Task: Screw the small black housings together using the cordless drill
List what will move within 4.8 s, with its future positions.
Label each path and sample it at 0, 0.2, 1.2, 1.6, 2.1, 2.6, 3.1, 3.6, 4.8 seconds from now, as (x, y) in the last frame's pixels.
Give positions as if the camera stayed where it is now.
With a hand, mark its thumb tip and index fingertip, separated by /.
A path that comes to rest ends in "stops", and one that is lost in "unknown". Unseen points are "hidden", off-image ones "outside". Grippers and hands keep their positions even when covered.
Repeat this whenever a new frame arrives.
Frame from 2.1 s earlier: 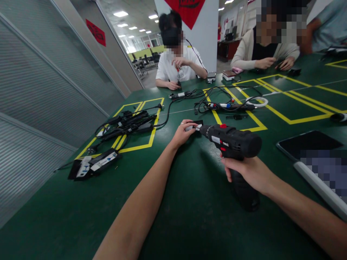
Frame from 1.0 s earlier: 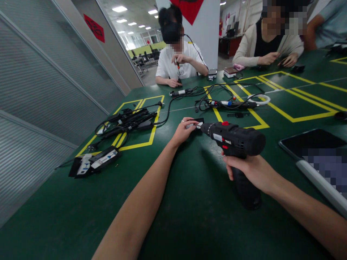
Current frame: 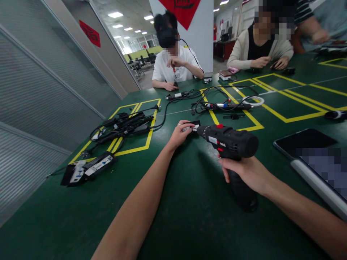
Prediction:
right hand: (220, 161)/(226, 172) (220, 161)/(226, 172) (220, 161)/(224, 172) (219, 160)/(225, 170) (219, 160)/(224, 171) (219, 161)/(219, 163) (220, 163)/(218, 161) stops

